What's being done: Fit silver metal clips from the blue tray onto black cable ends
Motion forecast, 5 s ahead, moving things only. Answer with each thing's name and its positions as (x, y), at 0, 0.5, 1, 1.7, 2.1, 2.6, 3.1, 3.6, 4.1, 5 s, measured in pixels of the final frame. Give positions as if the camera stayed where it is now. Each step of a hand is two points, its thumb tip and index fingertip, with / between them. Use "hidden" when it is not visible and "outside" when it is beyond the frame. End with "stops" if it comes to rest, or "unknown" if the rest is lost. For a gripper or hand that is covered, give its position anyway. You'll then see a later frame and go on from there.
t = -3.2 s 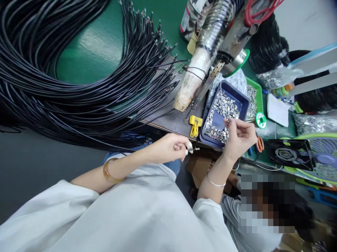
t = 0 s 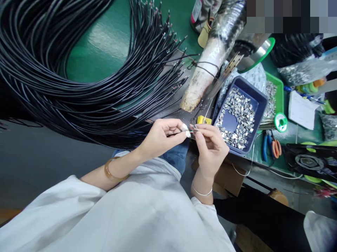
black cable: (175, 133) (177, 134) (175, 140) (174, 128) (175, 125) (176, 121) (177, 120) (178, 121) (175, 128) (177, 129)
silver metal clip: (194, 130) (192, 134) (190, 140) (192, 128) (192, 126) (193, 121) (194, 119) (194, 121) (191, 127) (192, 126)
thin silver solder wire: (246, 176) (247, 176) (246, 177) (245, 175) (246, 174) (246, 172) (247, 169) (248, 169) (258, 172) hidden
left hand: (190, 136)/(185, 138) (198, 140)/(185, 144) (190, 149)/(188, 149) (188, 132)/(188, 134) (189, 129)/(189, 131) (192, 125)/(192, 124) (191, 123)/(192, 124) (190, 125)/(191, 126) (185, 127)/(191, 126) (187, 133)/(187, 130)
right hand: (196, 133)/(194, 132) (193, 137)/(191, 135) (188, 142)/(188, 140) (199, 136)/(199, 136) (193, 134)/(194, 136) (194, 129)/(194, 132) (194, 128)/(195, 131) (193, 129)/(195, 131) (195, 128)/(190, 129) unknown

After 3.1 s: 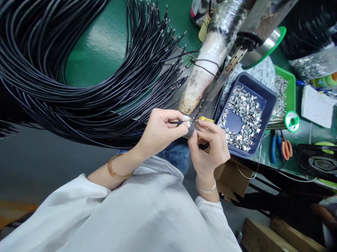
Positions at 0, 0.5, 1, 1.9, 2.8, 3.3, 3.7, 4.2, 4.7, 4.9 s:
black cable: (176, 122) (176, 124) (173, 131) (176, 133) (173, 125) (172, 126) (175, 127) stops
silver metal clip: (194, 122) (194, 123) (190, 130) (191, 129) (193, 123) stops
thin silver solder wire: (252, 178) (253, 178) (265, 179) hidden (250, 180) (251, 178) (251, 178) (251, 177) (250, 182) (249, 179)
left hand: (190, 126)/(191, 127) (190, 128)/(190, 129) (185, 130)/(190, 128) (186, 136)/(186, 133) (187, 126)/(191, 128) (189, 127)/(190, 128) (189, 131)/(192, 130) (189, 131)/(193, 131) (188, 131)/(189, 132) (189, 128)/(190, 130)

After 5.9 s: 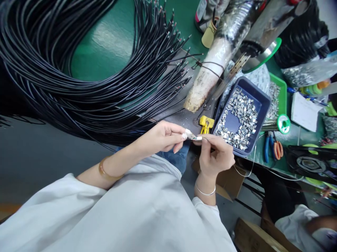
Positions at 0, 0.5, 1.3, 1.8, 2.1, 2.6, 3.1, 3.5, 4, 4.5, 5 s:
black cable: (178, 135) (176, 135) (177, 135) (179, 126) (178, 123) (177, 126) (158, 165) hidden hidden hidden hidden
black cable: hidden hidden hidden hidden hidden hidden hidden (158, 89) (186, 141) (182, 131) (182, 137)
silver metal clip: (198, 139) (197, 134) (196, 135) (199, 125) (197, 121) (197, 126) hidden hidden hidden hidden hidden
silver metal clip: hidden hidden hidden hidden hidden hidden hidden hidden (231, 125) (200, 129) (199, 131)
thin silver solder wire: (247, 176) (246, 177) (248, 177) (250, 175) (249, 171) (251, 169) (246, 138) (247, 126) (249, 175) (250, 179) (251, 179)
left hand: (192, 139)/(186, 147) (187, 137)/(185, 147) (192, 136)/(191, 140) (194, 128)/(196, 129) (192, 124)/(192, 127) (192, 127)/(192, 129) (182, 140)/(182, 138) (164, 87)/(159, 91) (198, 151)/(196, 147) (196, 137)/(196, 137) (194, 136)/(197, 137)
right hand: (201, 140)/(202, 139) (208, 135)/(206, 136) (196, 140)/(194, 135) (200, 132)/(202, 133) (197, 128)/(198, 129) (197, 131)/(198, 134) (248, 139)/(255, 140) (239, 133)/(241, 136) (231, 125)/(232, 128) (204, 134)/(202, 135) (200, 135)/(199, 134)

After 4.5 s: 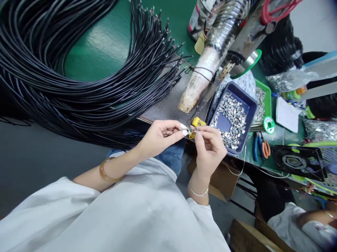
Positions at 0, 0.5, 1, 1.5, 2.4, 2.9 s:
black cable: (176, 131) (177, 137) (177, 129) (175, 134) (174, 127) (176, 123)
silver metal clip: (193, 129) (193, 131) (197, 129) (192, 132) (190, 128) (191, 122)
left hand: (189, 137)/(189, 136) (187, 135)/(190, 136) (189, 132)/(186, 133) (188, 136)/(184, 140) (187, 132)/(186, 134) (188, 125)/(188, 126)
right hand: (197, 134)/(195, 135) (193, 135)/(192, 134) (199, 135)/(198, 134) (193, 137)/(192, 136) (190, 137)/(191, 137) (191, 129)/(191, 128)

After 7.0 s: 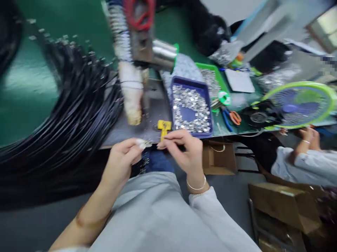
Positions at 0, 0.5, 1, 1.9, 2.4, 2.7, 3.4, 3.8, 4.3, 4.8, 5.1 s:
black cable: (137, 146) (136, 144) (131, 139) (135, 139) (135, 142) (136, 147) (139, 153) (134, 145) (134, 140) (133, 139) (134, 142)
silver metal clip: (150, 143) (152, 138) (147, 131) (148, 131) (149, 134) (152, 137) (153, 142) (151, 136) (149, 131) (149, 131) (149, 134)
thin silver solder wire: (221, 151) (203, 156) (200, 154) (198, 154) (197, 153) (197, 155) (200, 157) (198, 157) stops
left hand: (149, 146)/(145, 150) (148, 142)/(148, 145) (145, 134)/(146, 135) (146, 136)/(144, 140) (147, 139)/(147, 142) (148, 143)/(148, 143) (150, 150)/(155, 147) (147, 141)/(148, 141) (148, 136)/(145, 138) (147, 134)/(144, 137) (147, 138)/(146, 140)
right hand: (165, 142)/(163, 137) (157, 142)/(157, 144) (152, 136)/(151, 138) (152, 135)/(149, 136) (153, 138)/(152, 139) (156, 136)/(156, 137) (156, 142)/(157, 143) (159, 141)/(160, 141) (153, 135)/(151, 137) (152, 137)/(152, 139) (153, 139)/(152, 141)

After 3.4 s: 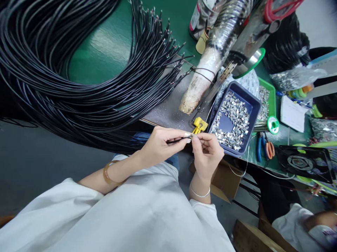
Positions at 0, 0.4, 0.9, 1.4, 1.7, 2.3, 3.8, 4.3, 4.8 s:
black cable: (176, 140) (176, 131) (177, 126) (177, 125) (176, 128) (165, 139) hidden hidden hidden
silver metal clip: (193, 136) (194, 130) (194, 124) (195, 124) (193, 127) hidden hidden hidden hidden
silver metal clip: hidden hidden hidden hidden hidden hidden (201, 132) (191, 134) (201, 129)
thin silver solder wire: (242, 175) (242, 175) (242, 172) (242, 173) (243, 172) (286, 177) (246, 179) (245, 178) (242, 176)
left hand: (188, 142)/(192, 142) (189, 132)/(189, 133) (191, 128)/(187, 129) (192, 126)/(187, 128) (190, 129)/(188, 131) (176, 141)/(178, 139) (190, 139)/(188, 135) (188, 137)/(188, 141) (194, 135)/(186, 135)
right hand: (196, 137)/(195, 138) (199, 137)/(202, 138) (194, 129)/(194, 131) (193, 131)/(195, 133) (193, 133)/(194, 135) (252, 147)/(257, 149) (203, 138)/(202, 140) (193, 136)/(191, 136) (203, 139)/(202, 136)

